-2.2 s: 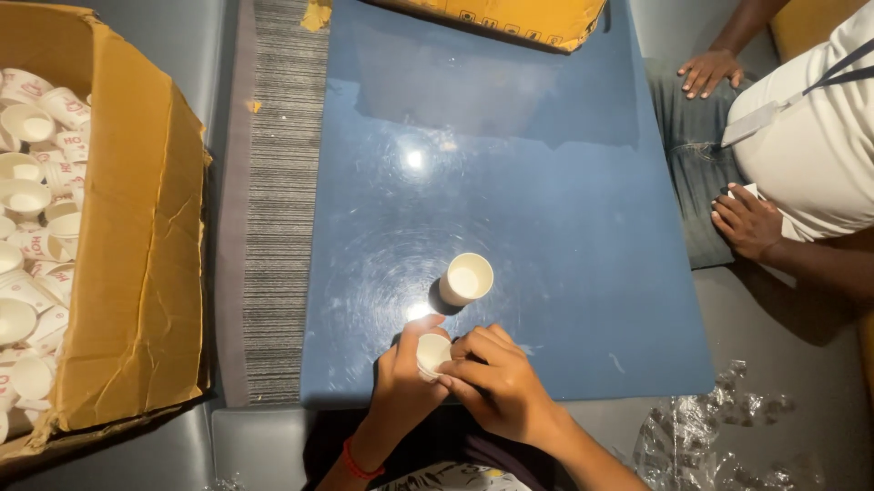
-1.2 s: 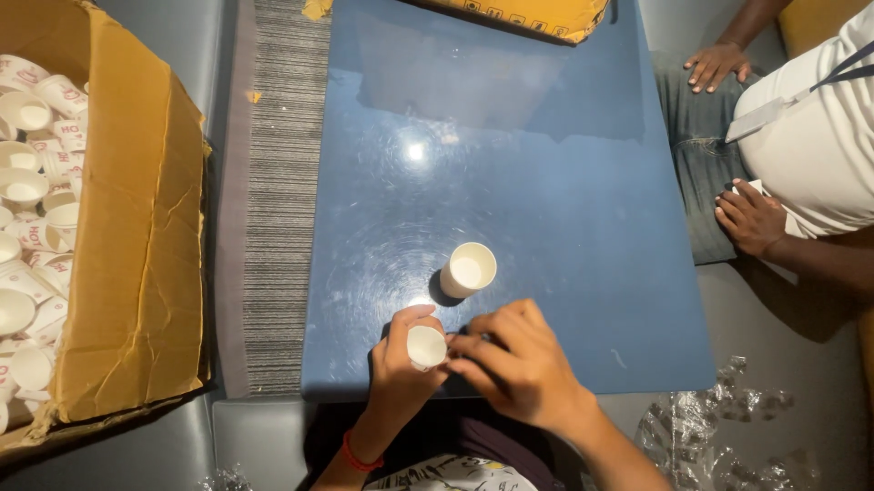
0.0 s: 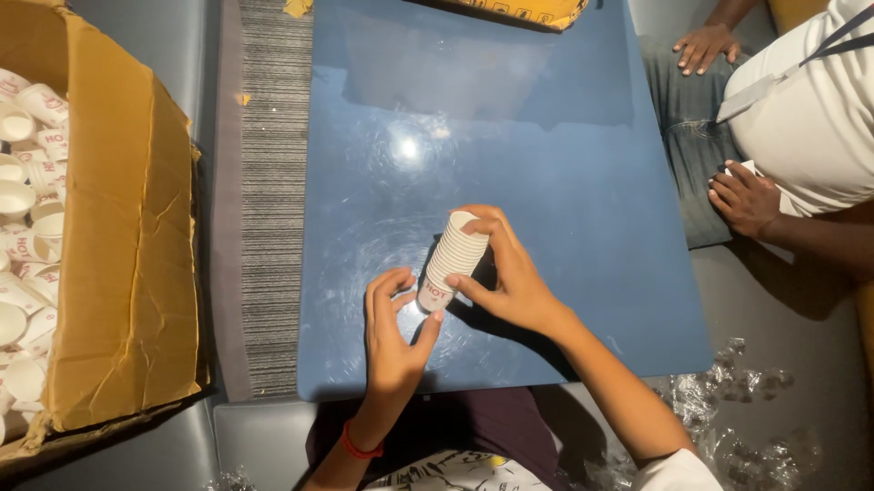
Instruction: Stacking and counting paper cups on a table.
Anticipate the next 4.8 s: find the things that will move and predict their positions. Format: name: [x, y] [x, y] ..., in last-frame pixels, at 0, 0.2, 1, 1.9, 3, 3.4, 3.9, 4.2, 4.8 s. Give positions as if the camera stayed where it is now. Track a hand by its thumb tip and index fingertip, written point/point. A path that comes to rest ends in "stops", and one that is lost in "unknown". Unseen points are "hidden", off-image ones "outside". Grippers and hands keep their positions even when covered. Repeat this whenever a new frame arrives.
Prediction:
tall stack of paper cups: [452, 259] [451, 275] [447, 285] [445, 290] [441, 293] [444, 294] [442, 293] [440, 296] [437, 303]
left hand: [435, 312]/[408, 272] [448, 296]/[434, 253] [428, 294]/[445, 256] [429, 297]/[443, 255] [425, 299]/[441, 256] [427, 299]/[447, 263] [431, 295]/[435, 252] [430, 292]/[437, 251] [422, 296]/[447, 267]
right hand: [451, 278]/[464, 236] [451, 281]/[449, 224] [453, 288]/[440, 227] [448, 299]/[434, 236] [448, 299]/[437, 240] [454, 286]/[437, 244] [463, 293]/[436, 228] [462, 297]/[435, 231] [455, 303]/[427, 244]

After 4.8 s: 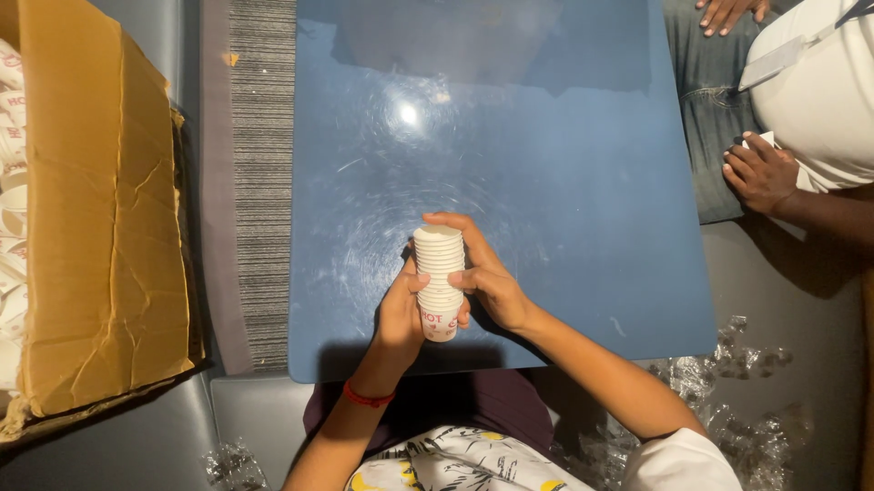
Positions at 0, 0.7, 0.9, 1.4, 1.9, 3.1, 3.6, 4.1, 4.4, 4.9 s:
tall stack of paper cups: [438, 282] [441, 284] [440, 284] [441, 284] [441, 287] [478, 246] stops
left hand: [422, 274]/[450, 243] [425, 276]/[451, 246] [426, 277]/[452, 248] [427, 278]/[450, 247] [429, 269]/[454, 254] [485, 281]/[443, 218] [465, 299]/[426, 244] [460, 291]/[421, 236] [458, 291]/[419, 237] [384, 313]/[384, 249]
right hand: [458, 283]/[428, 219] [458, 270]/[429, 221] [460, 269]/[429, 223] [465, 270]/[429, 223] [460, 274]/[424, 225] [746, 365]/[793, 356] [659, 422]/[692, 411] [741, 163]/[732, 142] [740, 167]/[733, 145] [535, 403]/[543, 382]

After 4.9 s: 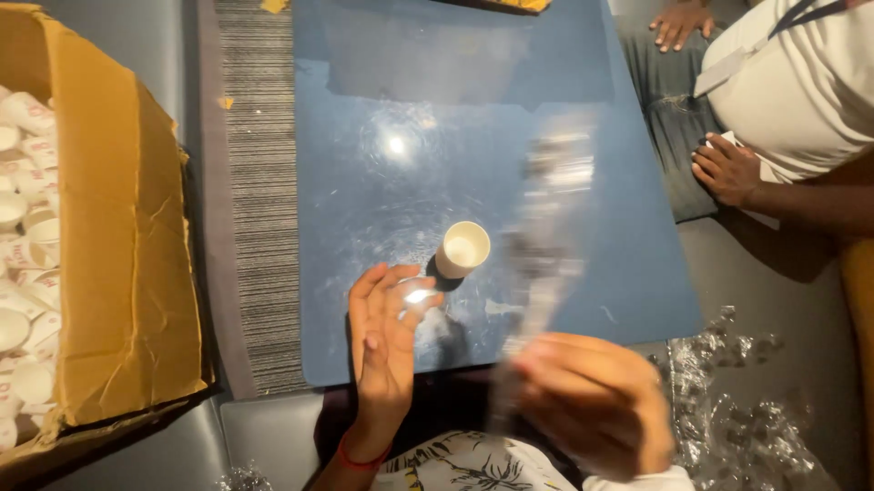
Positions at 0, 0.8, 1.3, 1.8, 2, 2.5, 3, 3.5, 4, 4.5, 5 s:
tall stack of paper cups: [462, 250] [462, 250] [462, 250] [475, 320] [504, 296] [460, 307] [444, 281] [429, 257] [468, 225] [451, 257] [444, 269]
clear plastic sleeve: [549, 239] [374, 298] [394, 316] [377, 276] [368, 252] [370, 243] [394, 220] [414, 249] [461, 217] [456, 259] [461, 253]
left hand: [380, 324]/[378, 267] [380, 283]/[392, 255] [362, 274]/[401, 254] [360, 251]/[382, 238] [348, 231]/[369, 224] [384, 228]/[398, 212] [436, 256]/[451, 230] [395, 251]/[445, 234] [409, 299]/[410, 280] [431, 232]/[431, 227] [460, 237]/[443, 225]
right hand: [527, 398]/[531, 377] [427, 336]/[425, 335] [467, 293]/[464, 238] [489, 324]/[445, 290] [532, 315]/[494, 281] [491, 333]/[456, 299] [460, 298]/[463, 263] [471, 299]/[497, 272] [494, 207]/[508, 188] [485, 227]/[485, 223] [460, 254]/[467, 210]

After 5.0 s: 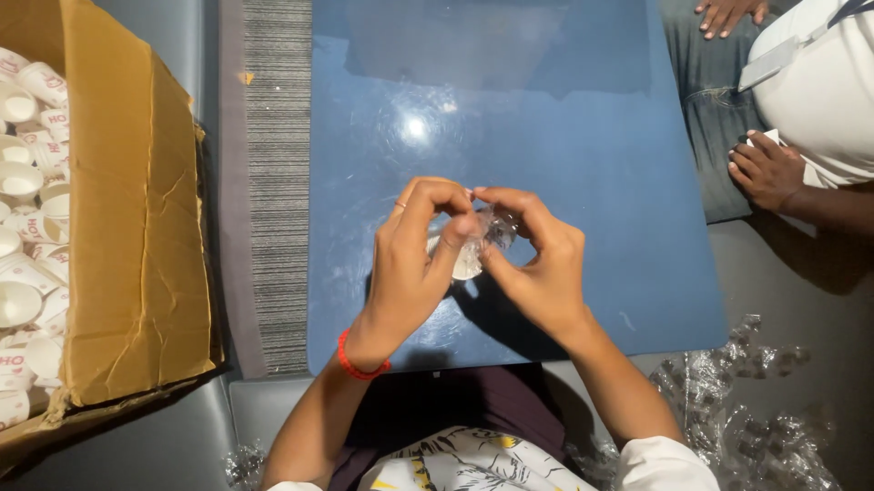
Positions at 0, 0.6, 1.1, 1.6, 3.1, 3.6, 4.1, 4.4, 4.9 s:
tall stack of paper cups: [459, 254] [461, 250] [463, 248] [475, 250] [373, 43] stops
clear plastic sleeve: [478, 239] [462, 246] [461, 241] [470, 253] [368, 38] stops
small bunch of paper cups: hidden hidden hidden hidden hidden hidden [1, 258] [425, 282] [432, 294]
left hand: [478, 221]/[461, 208] [480, 276]/[469, 254] [469, 278]/[473, 264] [478, 301]/[444, 248] unknown
right hand: [476, 240]/[487, 194] [477, 273]/[500, 253] [473, 272]/[480, 264] [519, 241]/[552, 214] [530, 280]/[545, 249] [535, 281]/[543, 255] [523, 282]/[524, 263] [477, 292]/[474, 264] [458, 308]/[460, 301]

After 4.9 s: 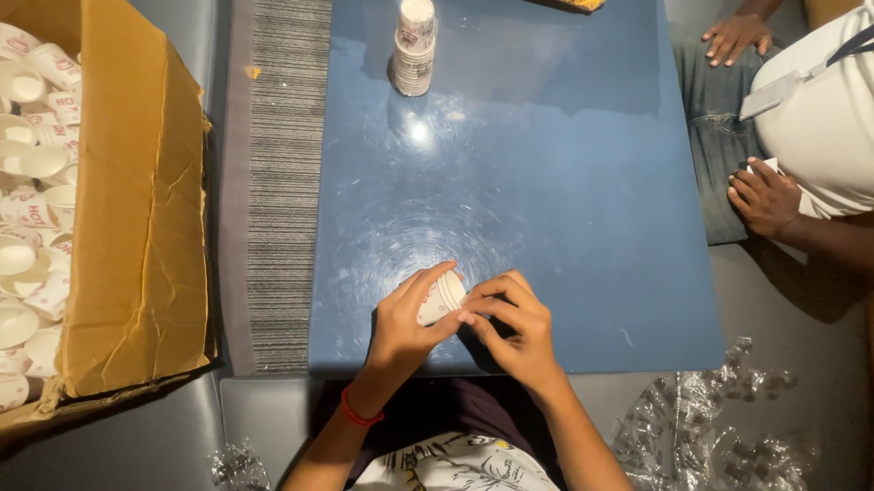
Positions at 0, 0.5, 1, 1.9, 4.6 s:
small bunch of paper cups: [438, 299] [393, 299] [412, 303] [406, 305] hidden
white paper cup: hidden [487, 244] [463, 243] stops
left hand: [463, 310]/[452, 262] [391, 294]/[399, 264] [419, 308]/[422, 267] [415, 304]/[419, 268] unknown
right hand: [464, 314]/[466, 307] [518, 267]/[505, 258] [470, 311]/[468, 294] [515, 280]/[500, 267] [495, 287]/[493, 277]

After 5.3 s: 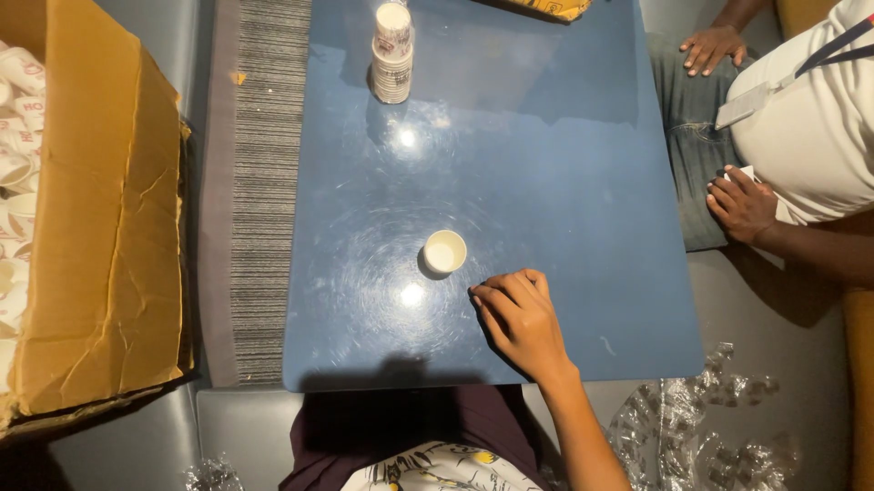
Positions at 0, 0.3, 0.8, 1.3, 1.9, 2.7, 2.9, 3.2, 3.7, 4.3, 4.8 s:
small bunch of paper cups: hidden hidden outside [352, 321] [351, 339] [418, 346] [407, 340] [405, 340] [418, 341] [411, 344] [410, 343]
white paper cup: hidden hidden hidden hidden hidden [472, 286] [485, 254] [455, 259] [444, 262] hidden hidden
right hand: [477, 301]/[476, 292] [478, 302]/[476, 292] [492, 311]/[491, 303] [380, 355]/[375, 294] [366, 382]/[378, 322] [491, 305]/[495, 299] [507, 272]/[509, 264] [469, 285]/[464, 270] [432, 363]/[433, 352] [471, 284]/[470, 268] [459, 305]/[461, 285]

